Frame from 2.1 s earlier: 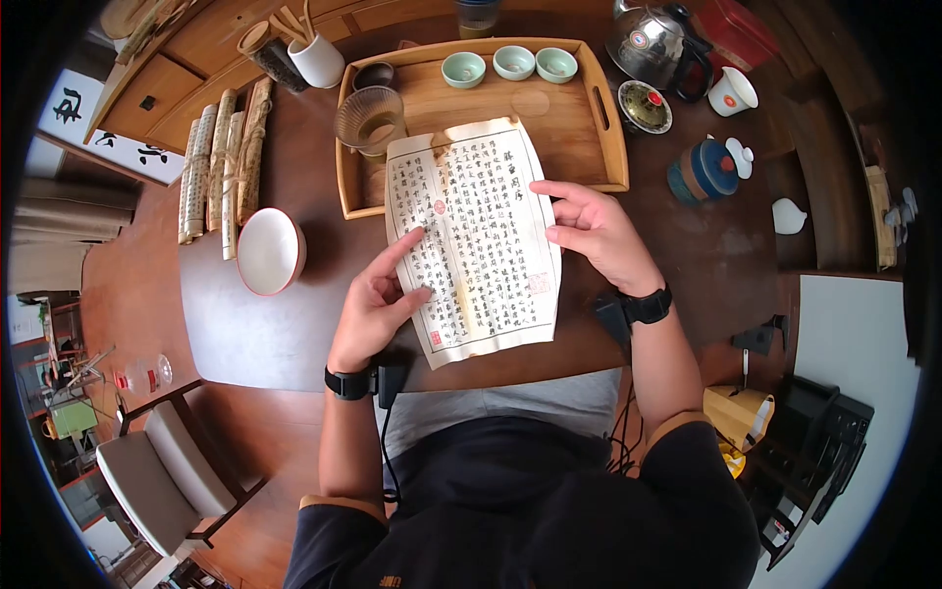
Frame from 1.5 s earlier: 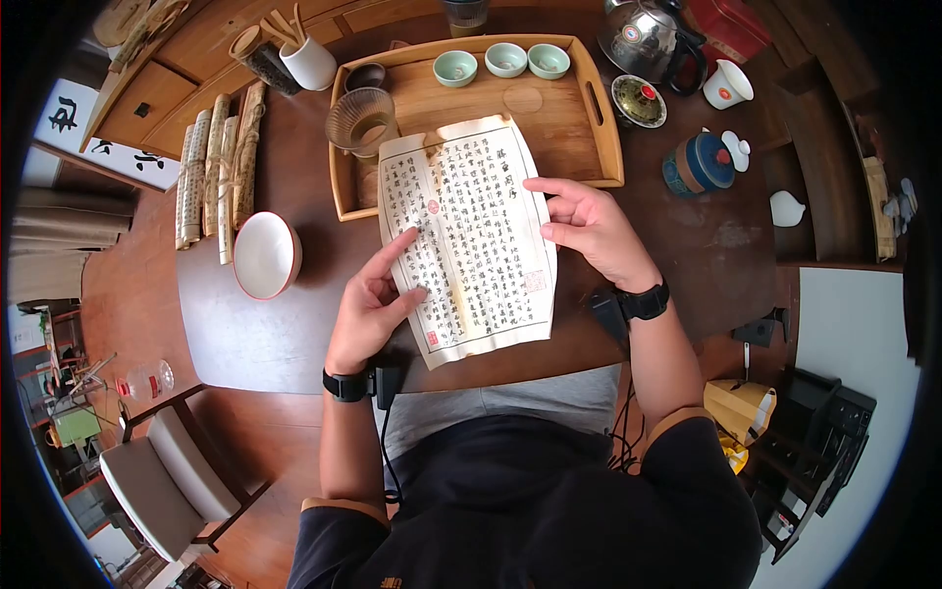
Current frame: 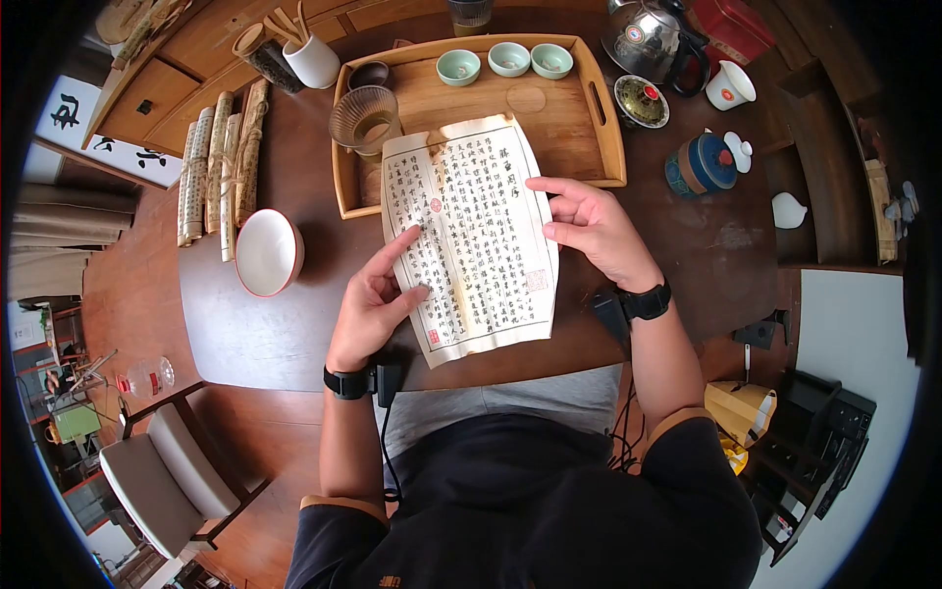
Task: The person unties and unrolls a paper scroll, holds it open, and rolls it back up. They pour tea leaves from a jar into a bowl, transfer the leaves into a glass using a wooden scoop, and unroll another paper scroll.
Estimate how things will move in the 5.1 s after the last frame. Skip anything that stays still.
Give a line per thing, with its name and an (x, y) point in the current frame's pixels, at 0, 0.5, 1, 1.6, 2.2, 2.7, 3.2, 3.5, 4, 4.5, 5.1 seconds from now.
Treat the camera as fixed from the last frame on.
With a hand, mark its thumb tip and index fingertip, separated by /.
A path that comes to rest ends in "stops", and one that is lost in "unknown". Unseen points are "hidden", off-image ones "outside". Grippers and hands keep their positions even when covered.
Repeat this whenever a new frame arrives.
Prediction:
calligraphy paper scroll: (471, 239) (470, 237) (469, 237) (470, 238) (468, 239) (469, 241) (468, 243) (469, 243) (470, 247) (453, 298) (450, 322)
left hand: (427, 295)/(416, 232) (425, 295)/(416, 233) (426, 296)/(415, 233) (427, 294)/(415, 232) (427, 294)/(415, 231) (427, 295)/(414, 232) (425, 294)/(415, 234) (426, 296)/(415, 236) (425, 298)/(424, 243) (397, 328)/(427, 273) (413, 342)/(424, 305)

